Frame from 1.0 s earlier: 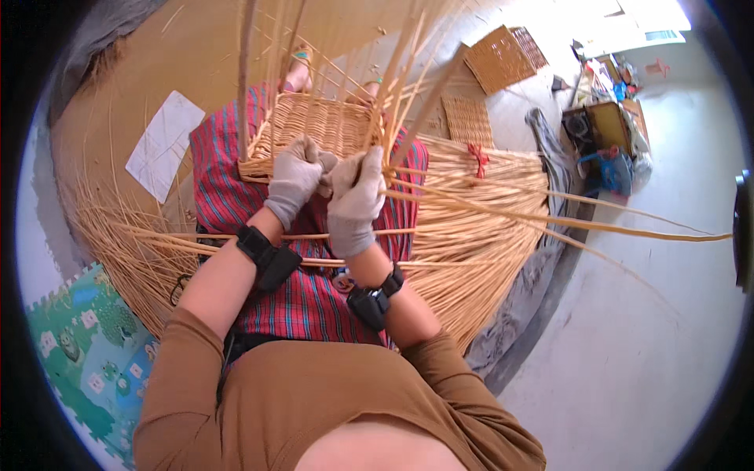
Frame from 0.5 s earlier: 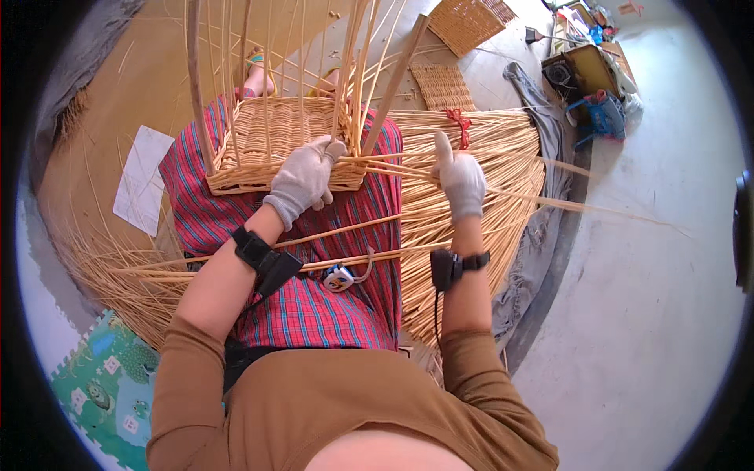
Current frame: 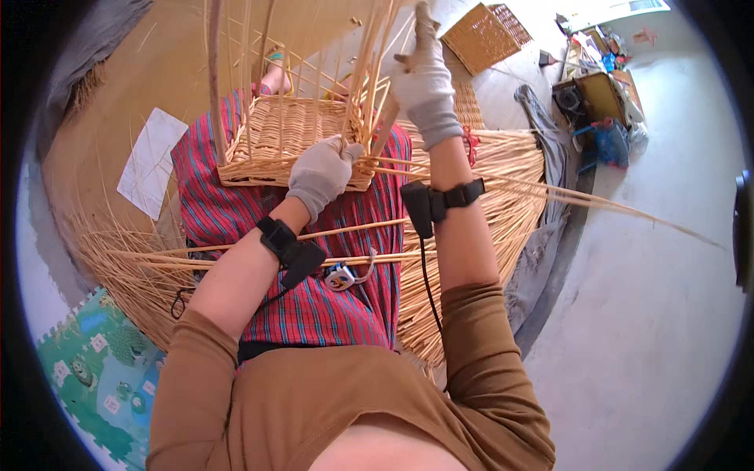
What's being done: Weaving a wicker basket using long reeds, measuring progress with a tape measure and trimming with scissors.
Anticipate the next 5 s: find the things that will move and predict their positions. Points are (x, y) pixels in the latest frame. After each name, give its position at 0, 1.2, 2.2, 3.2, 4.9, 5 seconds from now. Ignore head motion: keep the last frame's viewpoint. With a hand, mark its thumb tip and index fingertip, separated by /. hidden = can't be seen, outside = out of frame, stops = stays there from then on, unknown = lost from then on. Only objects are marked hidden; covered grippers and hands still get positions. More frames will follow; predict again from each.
unfinished wicker basket with upright reeds: (299, 139) (320, 129) (292, 155) (353, 92) (438, 6) (439, 1)
left hand: (356, 146)/(343, 156) (301, 133)/(304, 85) (335, 264)/(356, 187) (262, 97)/(252, 81) (383, 7)/(382, 0) (371, 0)/outside
right hand: (392, 57)/(410, 23) (347, 168)/(368, 117) (360, 171)/(370, 136) (384, 168)/(396, 152) (490, 27)/(493, 14) (490, 25)/(494, 14)

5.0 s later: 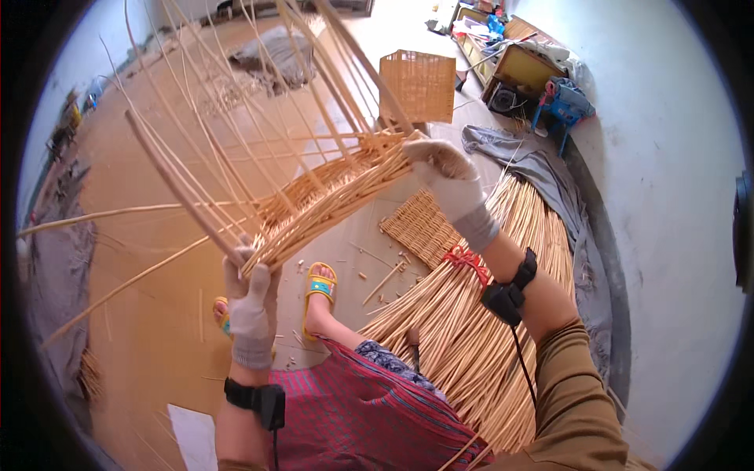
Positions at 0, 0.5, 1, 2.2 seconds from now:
unfinished wicker basket with upright reeds: (330, 194) (375, 116) outside (420, 269)
left hand: (258, 265)/(251, 248) (219, 300)/(200, 258) outside (351, 309)/(348, 294)
right hand: (414, 163)/(407, 144) (520, 83)/(522, 38) (366, 400)/(352, 387) (457, 321)/(468, 308)

